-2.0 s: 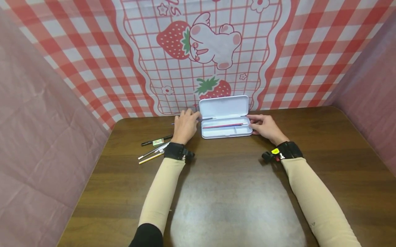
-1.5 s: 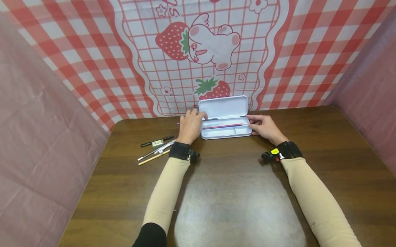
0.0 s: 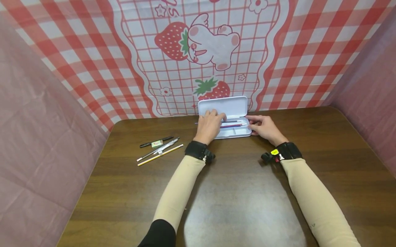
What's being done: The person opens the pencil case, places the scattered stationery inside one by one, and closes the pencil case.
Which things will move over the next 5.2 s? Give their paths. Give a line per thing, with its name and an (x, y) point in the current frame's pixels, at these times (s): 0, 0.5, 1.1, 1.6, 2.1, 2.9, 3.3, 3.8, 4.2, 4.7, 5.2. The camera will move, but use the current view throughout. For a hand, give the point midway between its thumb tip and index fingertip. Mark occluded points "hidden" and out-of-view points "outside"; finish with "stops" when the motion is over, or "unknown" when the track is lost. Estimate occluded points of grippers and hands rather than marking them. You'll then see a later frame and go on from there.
left hand: (226, 121) (231, 121) (230, 123) (230, 124) (231, 123) (230, 123) (229, 123) (230, 121) (224, 120) (218, 123) (208, 124)

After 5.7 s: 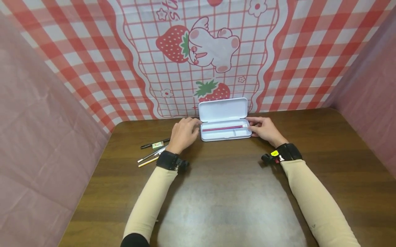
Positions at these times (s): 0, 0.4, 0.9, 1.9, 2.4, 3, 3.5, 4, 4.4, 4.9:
left hand: (202, 126) (196, 127) (187, 127) (169, 130) (163, 135) (170, 138) (169, 140) (165, 141) (165, 141) (167, 138)

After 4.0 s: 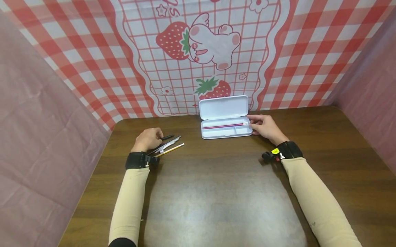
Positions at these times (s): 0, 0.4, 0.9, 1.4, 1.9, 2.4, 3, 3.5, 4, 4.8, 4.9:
black pen: (158, 140) (158, 140) (158, 138) (159, 130) (160, 128) (162, 125) (166, 125) (171, 124) (180, 123) (194, 123) (196, 123)
left hand: (166, 139) (166, 139) (168, 136) (168, 129) (169, 127) (170, 125) (175, 124) (181, 124) (189, 124) (202, 123) (204, 123)

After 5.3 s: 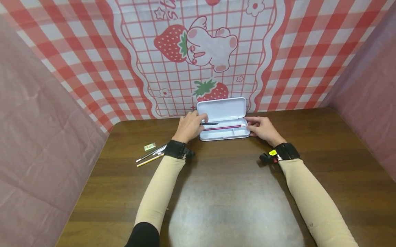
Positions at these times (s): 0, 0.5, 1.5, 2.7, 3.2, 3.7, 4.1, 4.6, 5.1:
black pen: (200, 124) (206, 124) (219, 122) (224, 126) (224, 126) (223, 125) stops
left hand: (208, 124) (213, 124) (226, 122) (227, 125) (228, 125) (229, 125) (230, 125) (226, 126) (222, 128)

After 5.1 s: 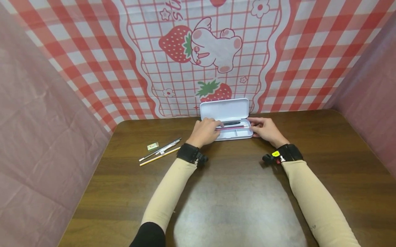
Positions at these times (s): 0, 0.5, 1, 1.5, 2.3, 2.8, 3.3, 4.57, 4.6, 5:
left hand: (224, 128) (222, 131) (216, 129) (207, 130) (194, 130) (182, 128) (170, 128) (161, 145) stops

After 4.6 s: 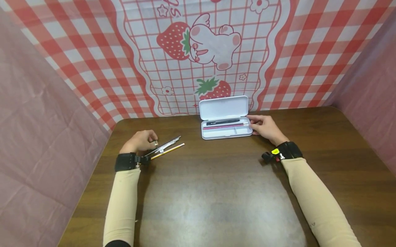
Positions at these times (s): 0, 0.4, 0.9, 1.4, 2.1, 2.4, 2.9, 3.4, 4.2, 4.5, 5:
small pale green eraser: (153, 143) (153, 144) (153, 141) (155, 136) (156, 135) (157, 135) (157, 131) (158, 132) (164, 132) (168, 134) (175, 132)
left hand: (160, 143) (159, 144) (160, 140) (162, 137) (163, 135) (163, 135) (164, 132) (165, 132) (172, 133) (175, 135) (182, 134)

